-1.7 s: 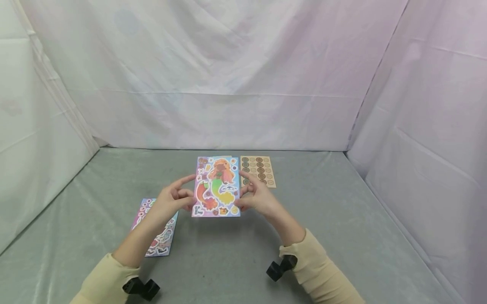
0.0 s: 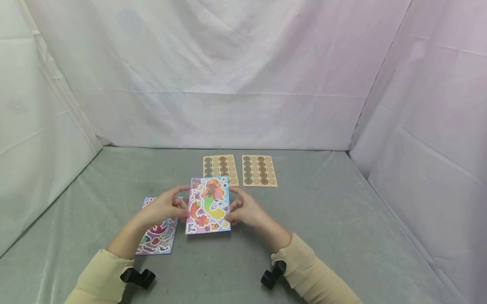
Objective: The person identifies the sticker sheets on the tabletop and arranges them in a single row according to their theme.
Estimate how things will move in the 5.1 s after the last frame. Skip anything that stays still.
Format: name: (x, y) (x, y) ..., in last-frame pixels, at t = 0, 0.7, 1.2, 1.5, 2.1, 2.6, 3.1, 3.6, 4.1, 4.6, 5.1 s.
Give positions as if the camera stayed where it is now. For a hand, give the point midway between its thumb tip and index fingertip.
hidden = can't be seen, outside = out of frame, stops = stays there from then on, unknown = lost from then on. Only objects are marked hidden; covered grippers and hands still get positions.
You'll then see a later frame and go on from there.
orange-haired mermaid sticker sheet: (208, 204) (206, 210) (204, 215) (203, 217) (202, 220) stops
left hand: (189, 200) (188, 206) (188, 211) (187, 212) (187, 216) (186, 217) (186, 217) (187, 215) (188, 215) stops
right hand: (227, 204) (224, 210) (222, 212) (221, 213) (220, 217) stops

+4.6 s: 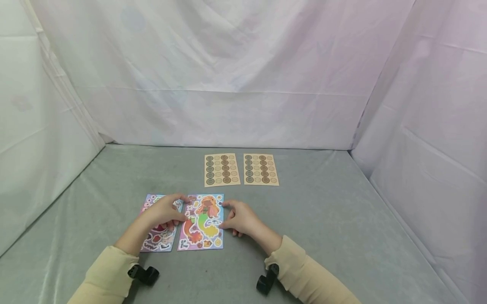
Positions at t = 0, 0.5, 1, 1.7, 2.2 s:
left hand: (188, 212) (190, 210) (193, 205) (197, 192) (199, 182)
right hand: (220, 217) (220, 218) (224, 214) (231, 200) (235, 188)

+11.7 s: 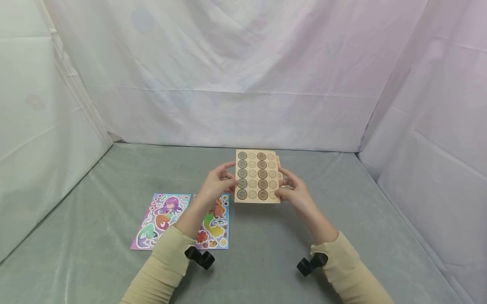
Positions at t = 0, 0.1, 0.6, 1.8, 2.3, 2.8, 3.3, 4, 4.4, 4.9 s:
tan sheet of round stickers: (256, 177) (259, 177) (266, 184) (275, 201) (276, 208) (276, 213) (277, 218) stops
left hand: (236, 172) (238, 173) (245, 179) (256, 195) (257, 200) (257, 205) (257, 210) stops
right hand: (278, 181) (279, 182) (287, 181) (296, 196) (295, 203) (294, 208) (294, 212) stops

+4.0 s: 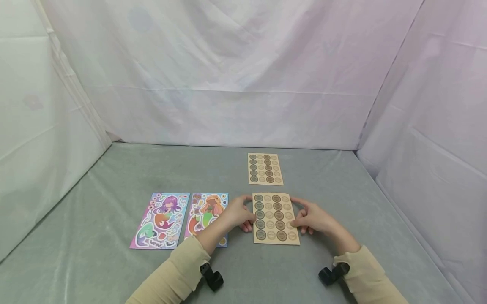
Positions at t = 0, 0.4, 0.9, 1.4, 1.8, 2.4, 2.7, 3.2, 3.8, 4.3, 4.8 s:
left hand: (255, 210) (255, 211) (255, 210) (256, 212) (256, 212) (257, 211) (259, 210) (256, 202) (254, 190) (253, 181) (250, 174)
right hand: (292, 212) (292, 212) (291, 213) (290, 214) (290, 214) (290, 212) (291, 208) (293, 201) (294, 191) (294, 183) (293, 176)

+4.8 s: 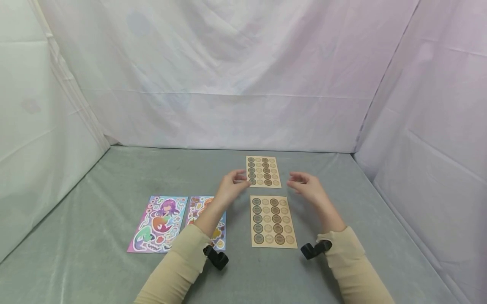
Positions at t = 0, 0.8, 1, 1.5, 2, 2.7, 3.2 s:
right hand: (291, 178) (286, 174) (285, 173) (283, 175) (283, 177) stops

